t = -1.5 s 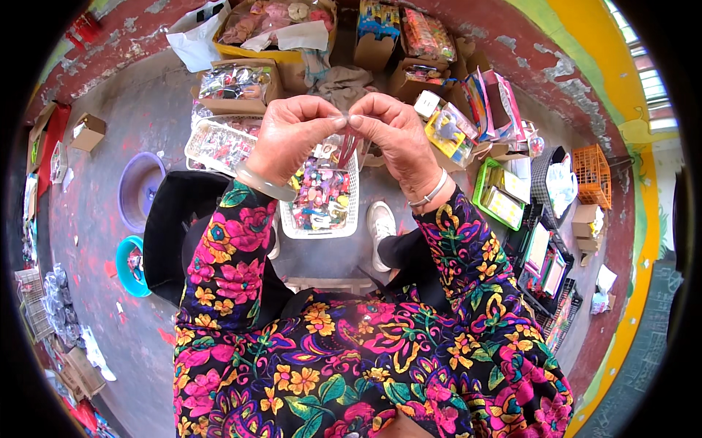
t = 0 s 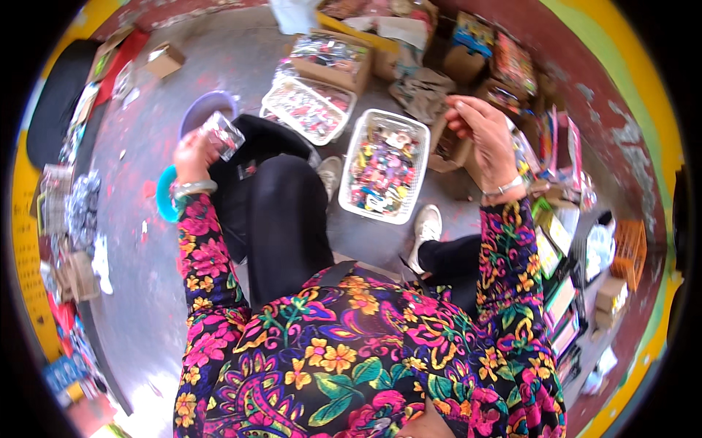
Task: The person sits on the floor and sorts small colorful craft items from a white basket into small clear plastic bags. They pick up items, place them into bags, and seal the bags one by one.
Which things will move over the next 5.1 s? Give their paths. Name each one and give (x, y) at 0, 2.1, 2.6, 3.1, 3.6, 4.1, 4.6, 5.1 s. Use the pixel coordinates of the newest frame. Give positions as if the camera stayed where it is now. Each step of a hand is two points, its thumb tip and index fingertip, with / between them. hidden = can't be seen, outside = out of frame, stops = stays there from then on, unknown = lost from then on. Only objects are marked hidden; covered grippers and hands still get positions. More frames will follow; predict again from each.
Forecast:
left hand: (206, 135)/(210, 133) (394, 126)/(386, 135) (395, 132)/(382, 142) (398, 131)/(385, 141) (393, 135)/(380, 142) (396, 136)/(382, 143) (400, 138)/(383, 144) (402, 142)/(384, 146)
right hand: (461, 102)/(450, 101) (433, 266)/(434, 263) (430, 261)/(430, 257) unknown

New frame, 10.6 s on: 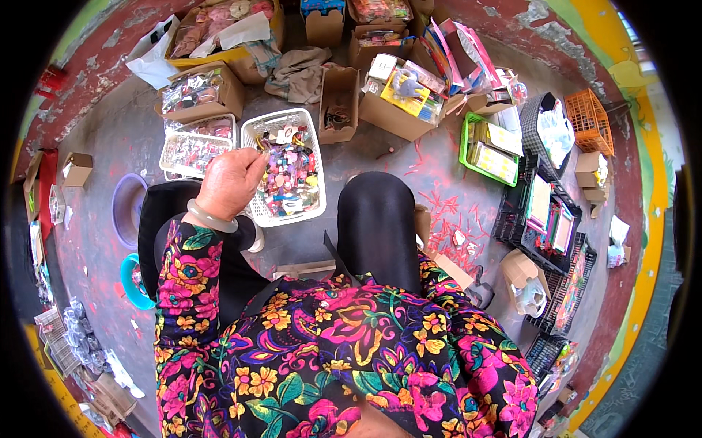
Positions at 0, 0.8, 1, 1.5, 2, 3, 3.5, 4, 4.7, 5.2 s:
small empty clear plastic bag: hidden (440, 220) (438, 153) (255, 97) (273, 139) (278, 144) (281, 126) (281, 128) (270, 122) (271, 118)
left hand: (265, 160)/(259, 165) (270, 161)/(257, 169) (278, 154)/(272, 161) (236, 96)/(244, 92) (263, 128)/(267, 127) (260, 133)/(266, 124) (277, 127)/(275, 119) (280, 133)/(287, 134) (270, 125)/(272, 129) (273, 125)/(274, 130)

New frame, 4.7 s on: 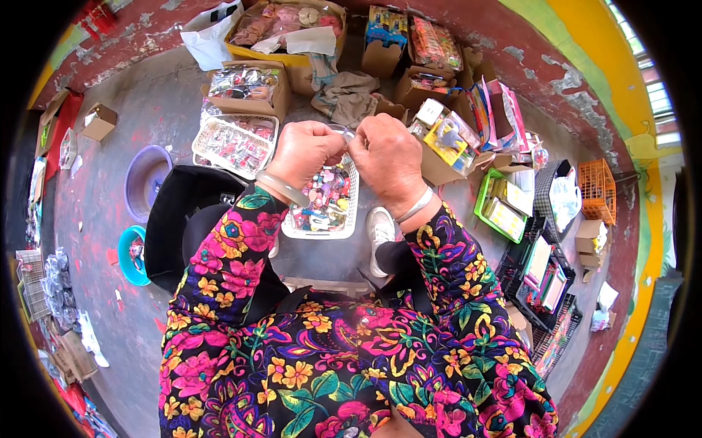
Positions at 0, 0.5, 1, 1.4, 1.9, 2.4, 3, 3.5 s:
small empty clear plastic bag: (344, 136) (346, 132) (336, 119) (336, 136) (336, 135) (307, 96) (309, 106) (310, 114)
left hand: (343, 139)/(343, 142) (346, 139)/(344, 143) (337, 128)/(330, 133) (328, 135)/(321, 129) (328, 129)/(325, 126) (294, 94)/(294, 96) (307, 97)/(303, 93) (294, 110)/(294, 114)
right hand: (358, 139)/(366, 137) (362, 130)/(364, 131) (346, 137)/(351, 139) (353, 131)/(356, 133) (345, 130)/(351, 126) (349, 182)/(346, 183) (344, 193)/(347, 193) (377, 116)/(377, 114)

